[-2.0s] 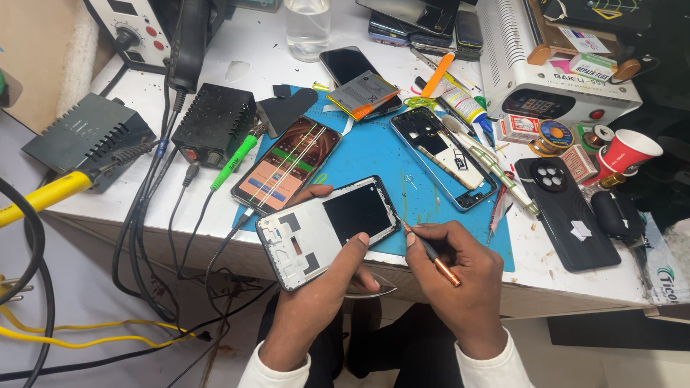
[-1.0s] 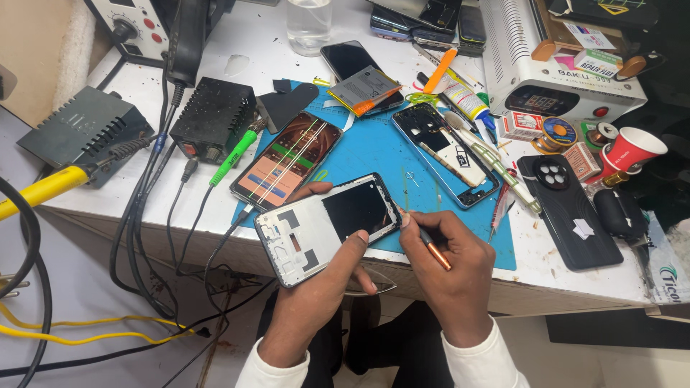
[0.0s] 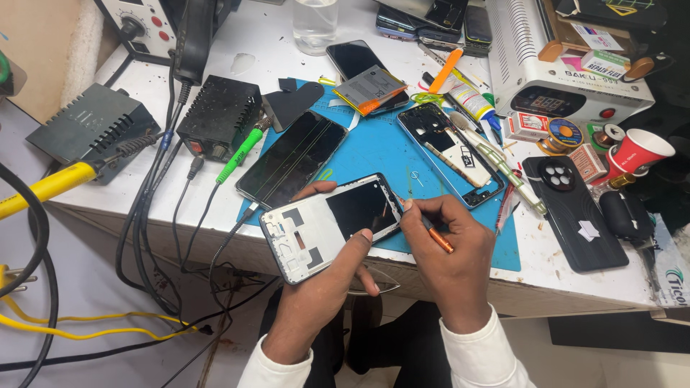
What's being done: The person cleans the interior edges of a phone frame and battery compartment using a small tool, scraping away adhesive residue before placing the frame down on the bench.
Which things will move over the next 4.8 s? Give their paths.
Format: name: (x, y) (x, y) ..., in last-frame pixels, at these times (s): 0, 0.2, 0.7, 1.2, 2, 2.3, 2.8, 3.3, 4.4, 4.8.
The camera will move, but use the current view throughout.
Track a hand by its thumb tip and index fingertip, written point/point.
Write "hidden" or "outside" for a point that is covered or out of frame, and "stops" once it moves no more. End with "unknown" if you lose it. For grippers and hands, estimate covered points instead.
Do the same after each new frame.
copper and black precision knife: (427, 224) (432, 219) (455, 170) (392, 189) stops
pale green cleaning brush: (498, 163) (498, 163) (498, 163) (498, 163) (498, 164) (492, 140) (508, 114) stops
silver metal tweezers: (443, 64) (443, 64) (443, 64) (443, 64) (443, 64) (443, 64) (443, 64) (443, 64) (488, 60) (514, 58)
flat orange stick: (445, 71) (445, 71) (445, 71) (445, 71) (445, 71) (445, 71) (445, 71) (445, 71) (434, 82) (454, 75)
left hand: (365, 235)/(333, 183) (365, 236)/(330, 184) (367, 242)/(334, 190) (364, 238)/(331, 188) (368, 236)/(330, 190) (368, 237)/(329, 190) (369, 235)/(328, 192) (367, 239)/(327, 191) (360, 239)/(324, 200) (364, 237)/(325, 197)
right hand: (408, 206)/(411, 212) (414, 208)/(417, 202) (459, 201)/(449, 214) (530, 133)/(534, 131) (518, 165)/(531, 163) (514, 166)/(522, 157) (513, 143)/(536, 121) (452, 200)/(504, 155) (441, 31)/(440, 33) (525, 58)/(550, 33)

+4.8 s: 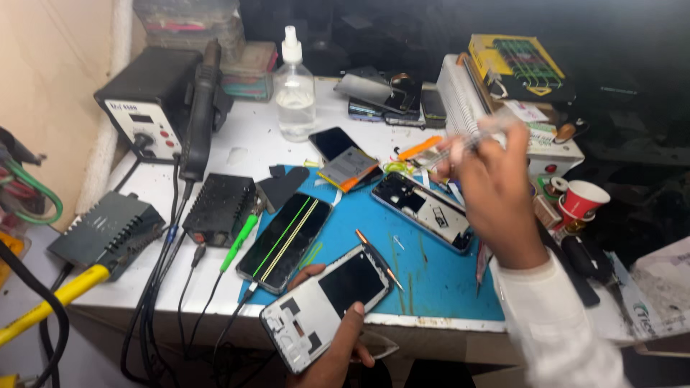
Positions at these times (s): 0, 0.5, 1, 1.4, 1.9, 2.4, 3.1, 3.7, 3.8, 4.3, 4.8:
silver metal tweezers: (458, 145) (452, 286) (431, 315) (429, 314) (429, 313) (424, 309) (420, 304) (419, 305) (421, 307) (422, 310) (438, 306)
right hand: (463, 150)/(478, 130) (426, 283)/(449, 272) (400, 291)/(402, 275) (398, 291)/(400, 275) (398, 290)/(400, 274) (392, 287)/(395, 270) (389, 282)/(393, 264) (388, 283)/(390, 264) (389, 283)/(391, 265) (389, 284)/(391, 265) (405, 288)/(419, 278)

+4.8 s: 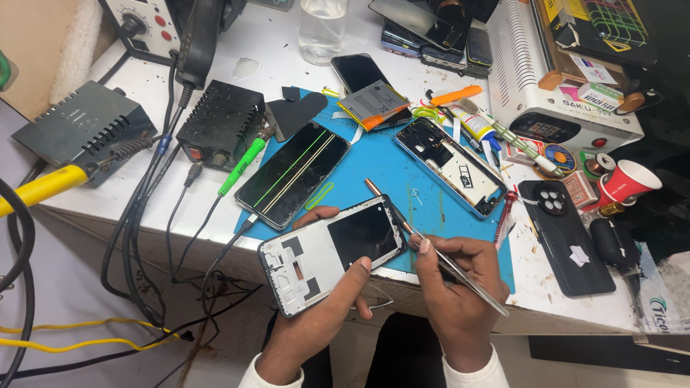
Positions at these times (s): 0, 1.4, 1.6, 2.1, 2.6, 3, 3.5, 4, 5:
white and black phone frame: (332, 254) (333, 255) (332, 256) (330, 261) (331, 264) (337, 269) stops
silver metal tweezers: (457, 271) (455, 270) (454, 270) (433, 227) (447, 230) (436, 221) (475, 237) (464, 256) (460, 260)
left hand: (366, 263)/(335, 209) (365, 263)/(335, 208) (366, 265)/(336, 210) (361, 271)/(333, 213) (362, 280)/(334, 217) (365, 288)/(335, 221) stops
right hand: (424, 246)/(442, 238) (426, 244)/(445, 251) (425, 243)/(445, 252) (402, 242)/(412, 234) (424, 219)/(423, 234) (410, 236)/(414, 234) (473, 232)/(457, 224) (429, 248)/(444, 251) (422, 245)/(439, 251)

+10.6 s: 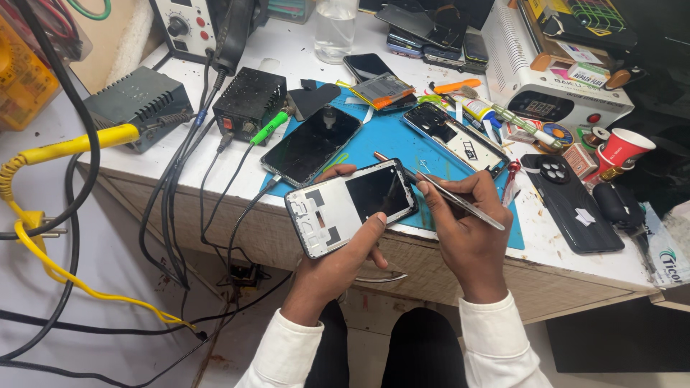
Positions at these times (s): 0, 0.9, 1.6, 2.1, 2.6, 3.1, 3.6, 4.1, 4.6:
silver metal tweezers: (459, 202) (458, 201) (457, 201) (456, 199) (456, 200) (455, 200) (481, 191) (465, 145) (413, 162)
right hand: (424, 185)/(442, 193) (424, 185)/(442, 192) (422, 187)/(441, 194) (423, 184)/(441, 193) (422, 185)/(441, 193) (421, 185)/(439, 193) (453, 181)/(468, 178) (443, 154)/(442, 171) (410, 180)/(412, 169)

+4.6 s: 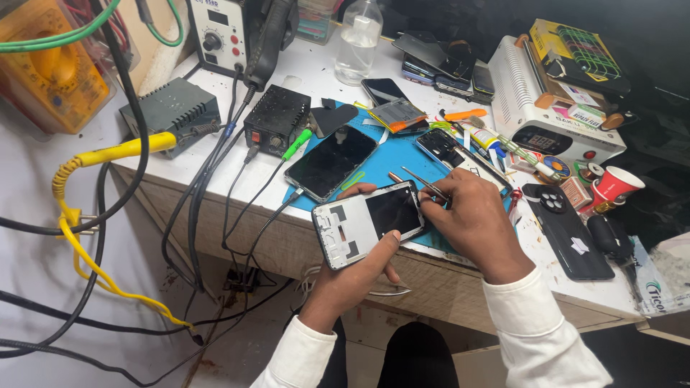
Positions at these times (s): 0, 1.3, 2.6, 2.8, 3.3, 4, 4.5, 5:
white and black phone frame: (368, 224) (369, 223) (374, 288) (370, 266) (363, 223) stops
silver metal tweezers: (427, 184) (478, 176) (544, 184) (551, 184) (531, 200) (480, 219) (471, 219) (467, 220)
left hand: (394, 235)/(371, 187) (396, 235)/(372, 187) (405, 304)/(374, 242) (398, 304)/(368, 245) (396, 226)/(362, 181) (398, 230)/(371, 188) stops
right hand: (424, 202)/(425, 191) (466, 195)/(462, 194) (507, 184)/(512, 177) (511, 186)/(515, 182) (487, 188)/(489, 184) (446, 206)/(446, 198) (438, 205)/(442, 199) (436, 204)/(438, 198)

